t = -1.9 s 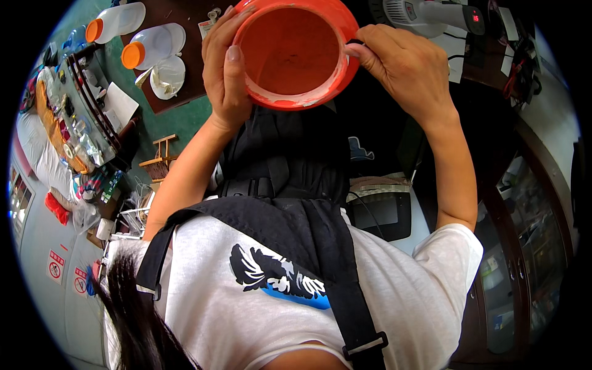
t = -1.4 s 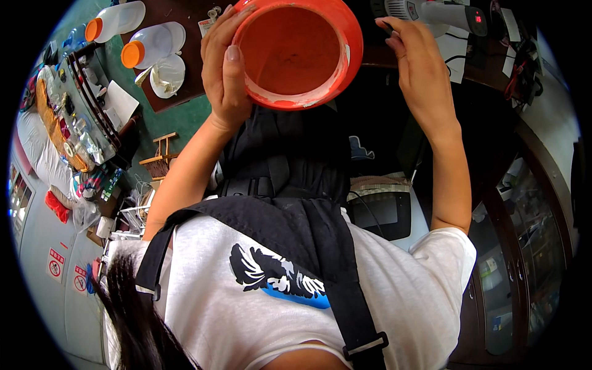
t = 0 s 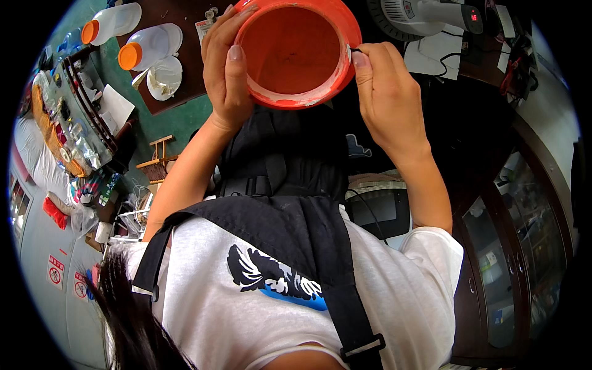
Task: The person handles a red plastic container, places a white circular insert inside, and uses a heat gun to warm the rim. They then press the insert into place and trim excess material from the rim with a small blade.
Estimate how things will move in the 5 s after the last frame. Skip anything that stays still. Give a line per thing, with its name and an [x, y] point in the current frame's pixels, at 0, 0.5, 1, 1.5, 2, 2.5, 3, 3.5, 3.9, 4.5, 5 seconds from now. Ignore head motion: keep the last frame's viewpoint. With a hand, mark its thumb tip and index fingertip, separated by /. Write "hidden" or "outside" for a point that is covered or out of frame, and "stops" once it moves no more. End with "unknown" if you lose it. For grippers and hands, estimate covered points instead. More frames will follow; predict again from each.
small dark blade: [355, 50] [353, 43] [350, 42] [354, 42] [358, 42] [352, 41] [372, 33] [347, 71] [338, 67] stops
right hand: [350, 58]/[359, 56] [357, 49]/[357, 42] [359, 46]/[356, 37] [341, 47]/[364, 41] [361, 52]/[358, 38] [360, 47]/[351, 37] [374, 43]/[352, 22] [360, 82]/[360, 67] [345, 77]/[351, 66] [341, 76]/[350, 66] [337, 77]/[347, 66]

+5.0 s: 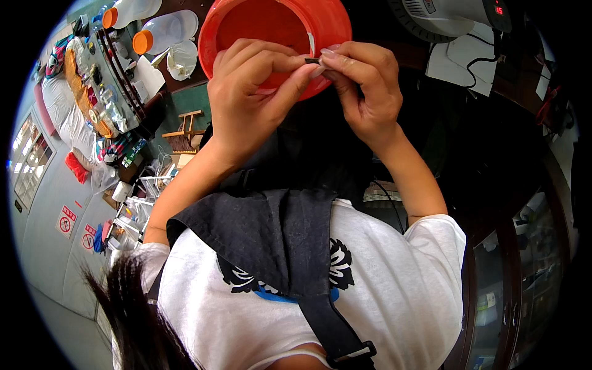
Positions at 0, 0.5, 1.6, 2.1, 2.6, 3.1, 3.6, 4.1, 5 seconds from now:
small dark blade: [313, 61] [310, 58] hidden hidden hidden [395, 29] [410, 53] [398, 43] [309, 88]
left hand: [304, 71]/[296, 65] [309, 69]/[298, 68] [313, 71]/[303, 65] [308, 71]/[302, 61] [310, 69]/[303, 61] [310, 68]/[305, 58] [341, 158]/[337, 149] [322, 176]/[318, 158] [287, 99]/[285, 86]
right hand: [321, 72]/[323, 59] [317, 68]/[320, 56] [361, 30]/[343, 6] [353, 68]/[321, 49] [357, 51]/[324, 35] [387, 32]/[390, 25] [379, 52]/[395, 56] [389, 46]/[386, 22] [307, 101]/[302, 89]

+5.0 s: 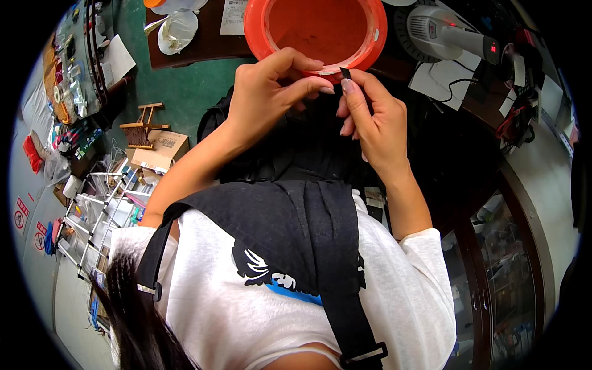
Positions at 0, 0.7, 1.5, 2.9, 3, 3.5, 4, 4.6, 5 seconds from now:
right hand: [346, 84]/[334, 74] [346, 85]/[334, 77] [339, 88]/[331, 78] [346, 85]/[337, 71] [343, 85]/[335, 71] [342, 86]/[332, 75] [342, 84]/[332, 70] [335, 86]/[327, 84] [338, 83]/[326, 73]

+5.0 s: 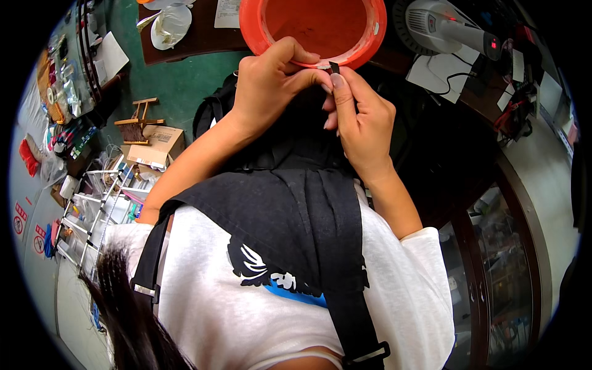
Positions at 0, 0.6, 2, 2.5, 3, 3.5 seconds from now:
small dark blade: [334, 68] [337, 67] hidden [345, 102] [339, 68] [335, 68]
left hand: [317, 69]/[307, 59] [319, 68]/[308, 59] [312, 90]/[323, 49] [298, 83]/[316, 48] [314, 81]/[315, 58] [320, 71]/[313, 58]
right hand: [336, 77]/[324, 66] [335, 78]/[326, 73] [316, 70]/[332, 86] [326, 102]/[333, 93] [336, 74]/[335, 74] [334, 72]/[328, 77]

